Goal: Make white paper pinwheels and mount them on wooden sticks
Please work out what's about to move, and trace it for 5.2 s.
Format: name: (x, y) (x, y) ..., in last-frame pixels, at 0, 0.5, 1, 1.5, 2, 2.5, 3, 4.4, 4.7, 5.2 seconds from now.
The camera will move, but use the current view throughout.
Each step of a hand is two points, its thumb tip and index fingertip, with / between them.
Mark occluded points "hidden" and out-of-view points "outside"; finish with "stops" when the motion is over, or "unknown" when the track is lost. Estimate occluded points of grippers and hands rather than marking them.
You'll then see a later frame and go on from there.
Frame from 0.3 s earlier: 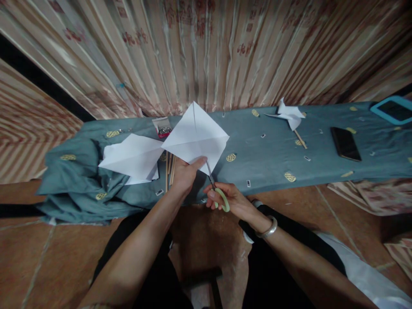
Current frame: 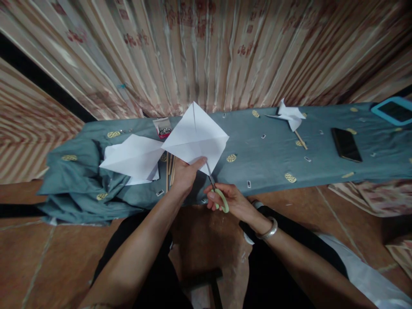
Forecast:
white paper square with diagonal slits: (197, 140) (197, 139) (197, 139) (196, 140) (199, 139) (200, 140) (202, 143) (208, 147) stops
green-handled scissors: (214, 187) (214, 186) (214, 186) (213, 185) (215, 184) (215, 183) (216, 182) stops
left hand: (208, 158)/(202, 151) (206, 156)/(201, 150) (204, 158)/(202, 153) (204, 158)/(200, 153) (207, 158)/(202, 154) (209, 159)/(204, 156) (211, 163)/(206, 158) (214, 169)/(210, 168) stops
right hand: (205, 193)/(204, 198) (206, 194)/(205, 196) (206, 194)/(206, 197) (203, 197)/(206, 196) (206, 193)/(207, 194) (205, 194)/(207, 193) (207, 192)/(207, 191) (208, 188)/(211, 192) (207, 187)/(213, 196) (207, 187)/(213, 196)

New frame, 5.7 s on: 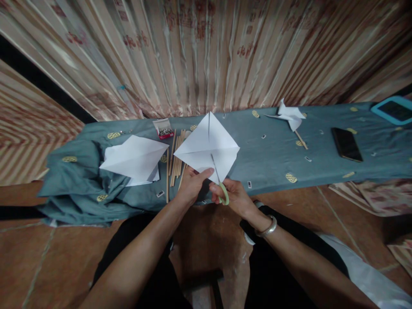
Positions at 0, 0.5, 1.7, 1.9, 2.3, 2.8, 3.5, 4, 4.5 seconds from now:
white paper square with diagonal slits: (209, 149) (206, 148) (216, 161) (218, 160) (224, 153) (219, 159) (212, 154) (196, 141) (201, 143)
green-handled scissors: (218, 180) (218, 181) (252, 157) (248, 159) (254, 156) (246, 159) (238, 164) (223, 185) (222, 183)
left hand: (215, 170)/(211, 170) (213, 167)/(208, 165) (214, 179)/(213, 170) (213, 179)/(212, 170) (206, 159)/(215, 160) (223, 169)/(216, 164) (216, 164)/(209, 154) (199, 151)/(194, 143) (205, 155)/(200, 148)
right hand: (208, 188)/(214, 196) (209, 187)/(211, 195) (239, 165)/(241, 160) (236, 170)/(239, 165) (238, 162)/(242, 158) (231, 167)/(236, 163) (226, 172)/(230, 171) (218, 190)/(216, 198) (217, 189)/(215, 196)

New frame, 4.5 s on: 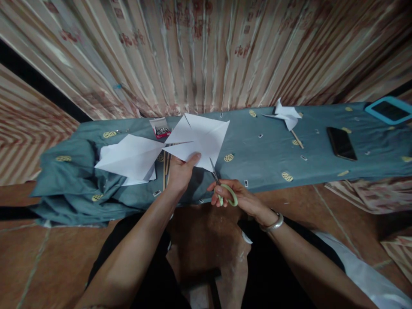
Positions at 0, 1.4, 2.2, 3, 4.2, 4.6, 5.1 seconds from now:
white paper square with diagonal slits: (198, 142) (197, 140) (199, 142) (203, 145) (206, 148) stops
left hand: (201, 154)/(196, 147) (201, 154)/(196, 146) (202, 156)/(197, 148) (205, 159)/(199, 150) (208, 163)/(203, 156) stops
right hand: (213, 188)/(211, 195) (210, 189)/(210, 193) (210, 190)/(211, 192) (210, 191)/(211, 190) (210, 188)/(211, 184) stops

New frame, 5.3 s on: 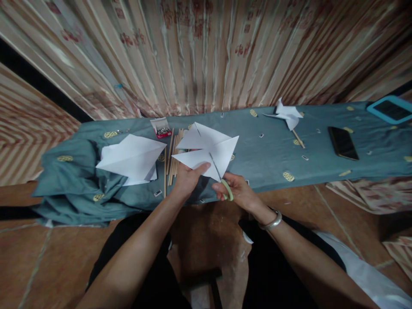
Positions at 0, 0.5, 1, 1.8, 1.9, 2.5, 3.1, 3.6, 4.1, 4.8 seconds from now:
white paper square with diagonal slits: (207, 150) (206, 149) (206, 146) (219, 161) stops
green-handled scissors: (221, 179) (220, 181) (255, 167) (265, 156) stops
green and white glue stick: hidden hidden hidden (182, 144) (182, 144) (182, 144) (182, 145) (186, 142) (202, 149) (209, 152)
small white glue cap: hidden hidden hidden (185, 133) (185, 133) (185, 133) (183, 133) (196, 135) (215, 146) (225, 148)
left hand: (210, 164)/(205, 157) (209, 162)/(204, 154) (211, 157)/(203, 147) (212, 167)/(204, 153) (206, 168)/(198, 152) (168, 149)/(172, 148) (185, 155)/(180, 146) (181, 148)/(182, 142) (202, 155)/(199, 147) (207, 156)/(203, 150)
right hand: (210, 189)/(214, 184) (210, 192)/(212, 186) (252, 174)/(255, 165) (268, 164)/(272, 161) (269, 162)/(274, 160) (225, 159)/(221, 152) (207, 152)/(204, 147) (206, 148)/(204, 144) (213, 144)/(211, 143) (227, 145)/(224, 146)

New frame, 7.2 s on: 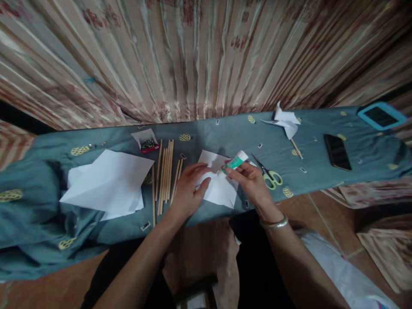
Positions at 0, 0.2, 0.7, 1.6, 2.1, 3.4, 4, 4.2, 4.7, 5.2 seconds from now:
green and white glue stick: (235, 162) (234, 166) (232, 166) (224, 168) (222, 169) (221, 173) (223, 173) (224, 173) (225, 173) (226, 170)
left hand: (209, 179)/(213, 172) (215, 191)/(222, 183) (221, 198)/(222, 185) (221, 200)/(221, 186) (221, 200)/(220, 187) (220, 201)/(220, 188) (220, 200)/(221, 187) stops
right hand: (224, 171)/(224, 170) (231, 168)/(230, 165) (225, 172)/(226, 169) (219, 175)/(221, 173) (216, 176)/(219, 172) (217, 181)/(218, 176) (218, 182)/(219, 175) (219, 181)/(220, 175) (220, 181)/(221, 176) (221, 178)/(222, 171)

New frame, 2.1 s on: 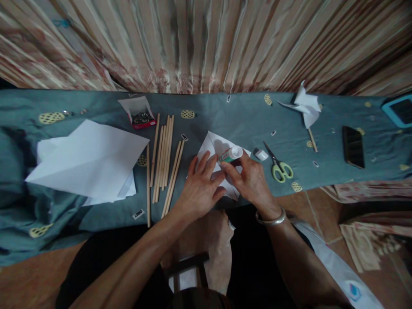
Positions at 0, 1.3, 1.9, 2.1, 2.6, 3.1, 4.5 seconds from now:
green and white glue stick: (230, 155) (229, 160) (231, 161) (232, 161) (233, 160) (234, 158) (244, 154)
right hand: (223, 163)/(225, 159) (223, 169)/(224, 163) (224, 170)/(225, 163) (225, 170)/(227, 163) (227, 169)/(228, 164) (227, 166)/(229, 158) (239, 158)/(237, 157)

